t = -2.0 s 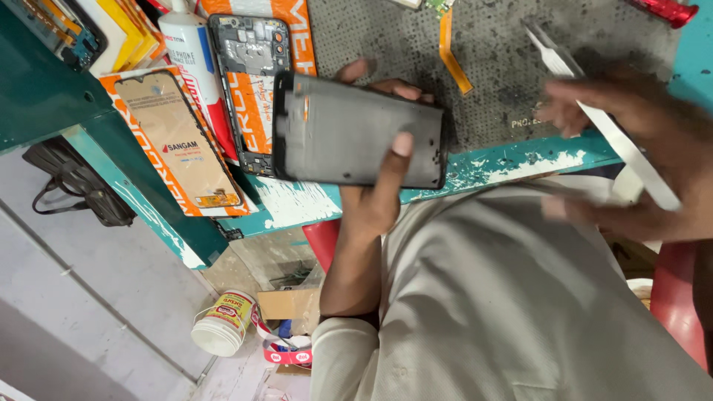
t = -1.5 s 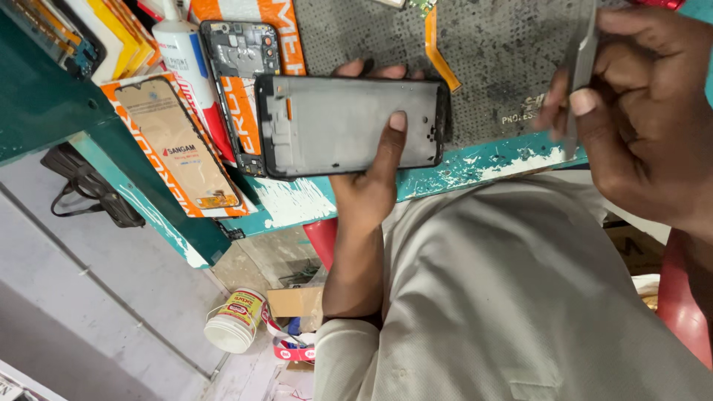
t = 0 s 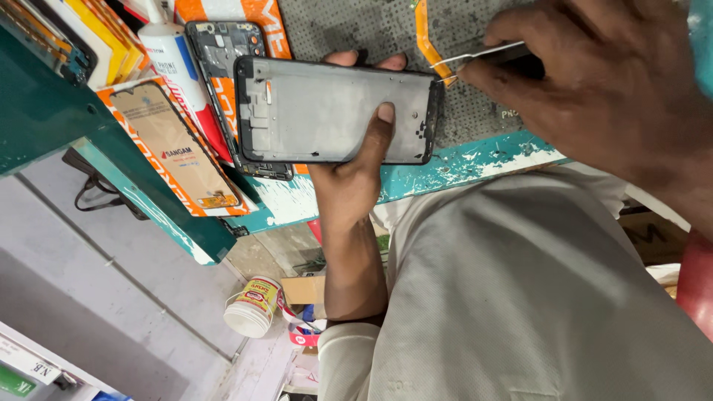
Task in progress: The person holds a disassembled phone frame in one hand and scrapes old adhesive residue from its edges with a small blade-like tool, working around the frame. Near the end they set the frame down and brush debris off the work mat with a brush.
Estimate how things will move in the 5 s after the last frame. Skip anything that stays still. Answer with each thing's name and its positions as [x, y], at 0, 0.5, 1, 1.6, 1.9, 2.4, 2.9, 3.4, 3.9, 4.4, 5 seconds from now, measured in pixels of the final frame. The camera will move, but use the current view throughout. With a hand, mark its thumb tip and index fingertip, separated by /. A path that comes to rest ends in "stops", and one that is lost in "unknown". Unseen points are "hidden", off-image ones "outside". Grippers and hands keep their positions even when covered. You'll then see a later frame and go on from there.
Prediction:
black phone frame with grey inner plate: [336, 111] [335, 111] [334, 112] [334, 112] [333, 113] [334, 113] [356, 152] [356, 154] [356, 154] [371, 187] [385, 202]
metal tweezers: [501, 49] [497, 38] [505, 44] [504, 35] [498, 38] [496, 52] [505, 82] [500, 76] [503, 79] [496, 88] [476, 94]
left hand: [390, 107]/[352, 68] [389, 106]/[348, 66] [389, 106]/[347, 67] [388, 107]/[346, 68] [389, 109]/[345, 69] [388, 108]/[346, 70] [405, 130]/[353, 107] [406, 132]/[353, 106] [403, 134]/[351, 110] [455, 168]/[360, 132] [451, 165]/[381, 141]
right hand: [501, 87]/[496, 71] [494, 88]/[508, 64] [502, 88]/[505, 67] [512, 70]/[487, 68] [505, 76]/[490, 70] [492, 85]/[484, 70] [470, 105]/[457, 80] [461, 103]/[450, 77] [478, 104]/[460, 74] [476, 113]/[452, 85] [464, 128]/[451, 91]

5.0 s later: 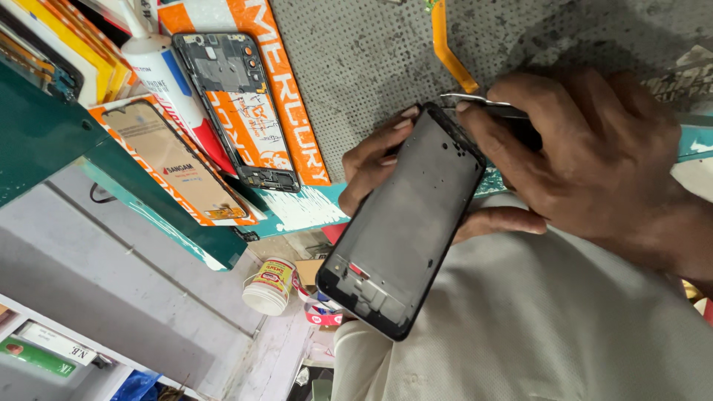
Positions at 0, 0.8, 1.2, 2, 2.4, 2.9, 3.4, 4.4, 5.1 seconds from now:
metal tweezers: [504, 107] [470, 103] [469, 102] [477, 106] stops
left hand: [473, 181]/[396, 154] [450, 216]/[387, 177] [418, 194]/[392, 175] unknown
right hand: [488, 144]/[474, 104] [476, 133]/[464, 95] [473, 133]/[461, 98] [481, 136]/[472, 103] [479, 143]/[471, 103] [483, 140]/[476, 109] [487, 142]/[474, 106] [489, 141]/[478, 107] [470, 171]/[468, 107]

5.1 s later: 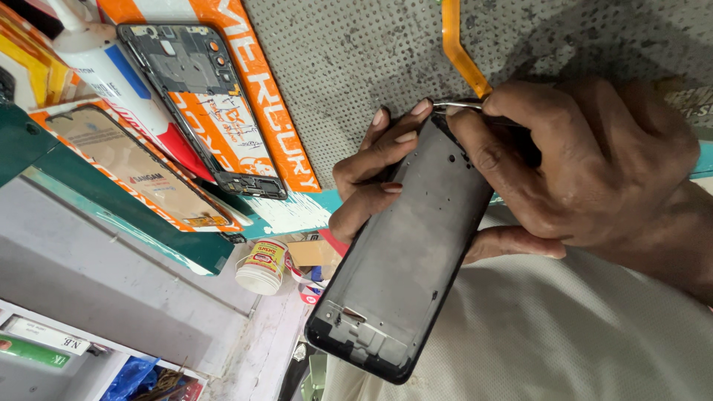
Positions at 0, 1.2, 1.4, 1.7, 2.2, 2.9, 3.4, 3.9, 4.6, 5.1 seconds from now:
metal tweezers: [480, 105] [495, 113] [492, 111] [480, 112] [475, 115] [488, 111] [489, 111] [490, 111] [481, 109] [478, 110]
right hand: [473, 173]/[473, 103] [499, 146]/[471, 103] [497, 152]/[472, 102] [482, 156]/[462, 109] [480, 176]/[468, 115] [499, 157]/[473, 105] [478, 179]/[474, 108] [493, 166]/[475, 104] [482, 147]/[473, 105] [486, 137]/[471, 103]

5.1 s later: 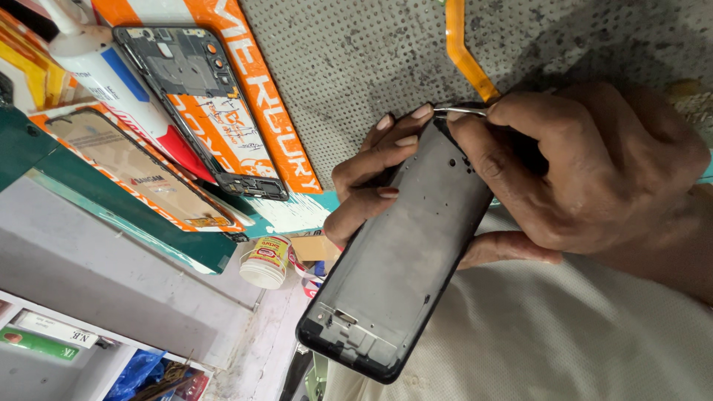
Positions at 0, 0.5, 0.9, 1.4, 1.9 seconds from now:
black phone frame with grey inner plate: [396, 246] [396, 244] [394, 234] [352, 295] [340, 330]
metal tweezers: [485, 113] [485, 111] [549, 116] [624, 69] [624, 69]
left hand: [407, 212]/[387, 198] [437, 215]/[390, 195] [523, 243]/[380, 195] [462, 357]/[330, 261] [459, 347]/[331, 304]
right hand: [493, 142]/[478, 108] [478, 160]/[475, 106] [516, 169]/[509, 129] outside outside

